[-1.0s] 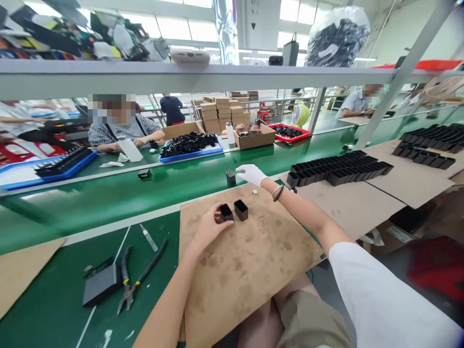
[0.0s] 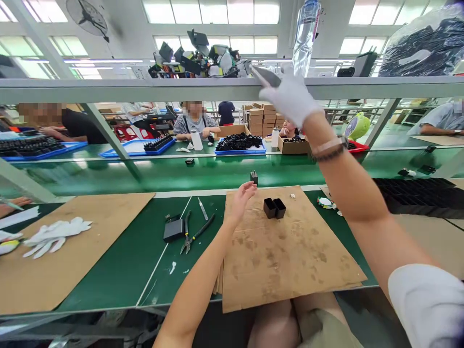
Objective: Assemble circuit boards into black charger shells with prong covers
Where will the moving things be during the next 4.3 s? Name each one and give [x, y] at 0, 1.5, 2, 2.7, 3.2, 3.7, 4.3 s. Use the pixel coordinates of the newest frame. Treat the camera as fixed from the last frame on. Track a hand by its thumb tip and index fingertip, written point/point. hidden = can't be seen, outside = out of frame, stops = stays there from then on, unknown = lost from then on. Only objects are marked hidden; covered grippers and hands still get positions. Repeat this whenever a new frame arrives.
left hand: [253, 185]/[255, 181] [275, 213]/[270, 191] [274, 210]/[269, 192] [271, 207]/[269, 192] [281, 214]/[267, 189] [289, 216]/[264, 182] [271, 200]/[264, 184]

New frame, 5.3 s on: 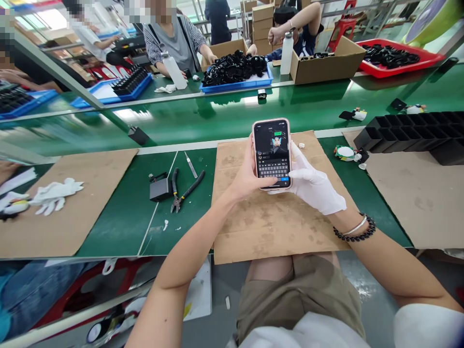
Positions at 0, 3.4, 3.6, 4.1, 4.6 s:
smartphone in pink case: [272, 154] hidden hidden outside outside
circuit board with prong cover: [355, 115] [355, 115] [262, 121] [309, 165] [309, 165]
circuit board with prong cover: [413, 109] [413, 109] [413, 109] [413, 109] [314, 97]
left hand: [284, 176]/[262, 126] [278, 178]/[273, 151] [277, 176]/[274, 155] stops
right hand: [284, 173]/[281, 134] [263, 105]/[267, 103] [261, 122]/[265, 118] [303, 139]/[306, 136] [311, 95]/[307, 100]

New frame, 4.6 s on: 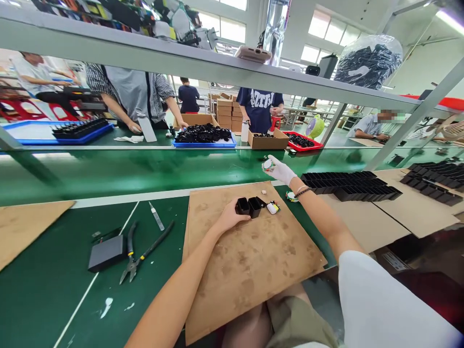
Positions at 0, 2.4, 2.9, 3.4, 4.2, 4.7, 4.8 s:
black charger shell: [243, 206] [268, 223] [268, 223] [268, 224] [271, 227] [267, 229] [268, 230]
circuit board with prong cover: [269, 165] [277, 224] [276, 223] [274, 222] [275, 224] hidden hidden
left hand: [252, 216]/[246, 201] [276, 230]/[276, 211] [274, 230]/[275, 211] [274, 231]/[274, 212] [282, 240]/[271, 218] [274, 238]/[269, 223] [276, 240]/[271, 223]
right hand: [265, 160]/[263, 162] [280, 237]/[279, 230] unknown

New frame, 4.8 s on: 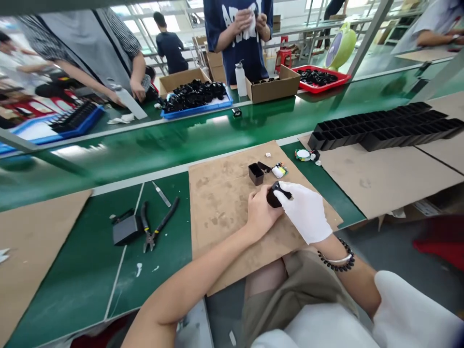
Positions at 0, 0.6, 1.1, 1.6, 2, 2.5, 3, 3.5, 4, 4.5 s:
black charger shell: [274, 196] [266, 207] [273, 207] [265, 203] [262, 203] [271, 196] [274, 193] [276, 192] [272, 210] [278, 198]
left hand: [284, 205]/[276, 189] [273, 197]/[272, 186] [285, 198]/[287, 188] [288, 193]/[290, 187] [284, 190]/[288, 187] [280, 186]/[284, 184] [289, 194]/[292, 187] [288, 193]/[290, 187] [280, 184]/[283, 183] [277, 183]/[282, 183]
right hand: [279, 189]/[277, 184] [286, 197]/[285, 186] [286, 206]/[287, 188] [288, 205]/[285, 197] [290, 203]/[288, 195] [294, 201]/[292, 193] [294, 202]/[290, 193] [292, 201]/[287, 192] [295, 198]/[292, 188] [319, 172]/[309, 171]

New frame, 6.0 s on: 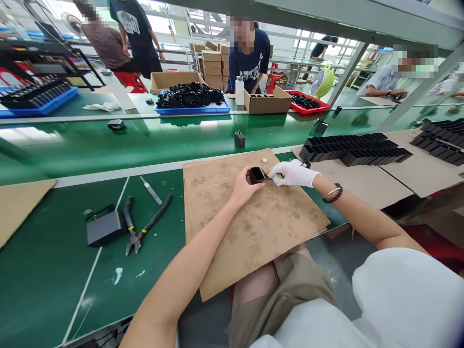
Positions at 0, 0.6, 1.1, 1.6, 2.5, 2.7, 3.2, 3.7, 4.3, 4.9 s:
black charger shell: [256, 176] [258, 177] [259, 181] [257, 180] [265, 178] stops
circuit board with prong cover: [278, 177] [270, 160] [266, 173] [264, 174] [288, 173] [291, 173] [288, 177] [285, 177] [283, 177] [278, 176]
left hand: [265, 185]/[258, 170] [268, 187]/[260, 170] [268, 189]/[261, 170] [267, 187]/[261, 168] [285, 194]/[275, 162] [286, 196]/[278, 163] [285, 193]/[282, 163] [285, 192]/[281, 164] [281, 200]/[270, 168] [281, 195]/[275, 165]
right hand: [279, 184]/[272, 180] [274, 155]/[268, 151] [267, 179]/[267, 173] [267, 183]/[264, 178] [288, 188]/[293, 173] [290, 187]/[296, 172] [288, 193]/[289, 186] [285, 190]/[281, 186] [285, 186]/[278, 185] [281, 185]/[271, 182]

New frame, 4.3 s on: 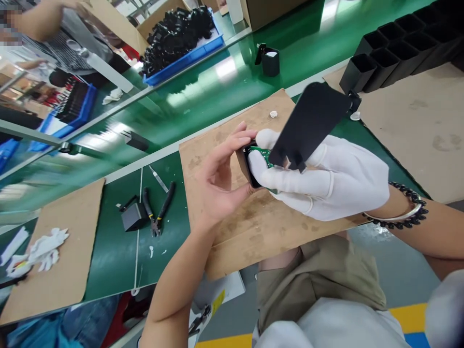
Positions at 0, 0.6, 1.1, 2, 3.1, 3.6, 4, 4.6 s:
black charger shell: [249, 164] [248, 161] [259, 159] [264, 150] [262, 160] [262, 160] [264, 162] [267, 142]
left hand: [263, 207]/[248, 141] [269, 193]/[246, 138] [267, 184]/[255, 142] [257, 164]/[246, 154] [258, 158]/[262, 147] [253, 155]/[259, 145] [241, 143]/[245, 139] [238, 142]/[243, 137]
right hand: [274, 178]/[256, 178] [270, 173]/[249, 171] [278, 145]/[270, 89] [266, 148]/[262, 143] [263, 162]/[262, 152] [269, 164]/[259, 160] [266, 162]/[258, 159] [266, 131]/[264, 137]

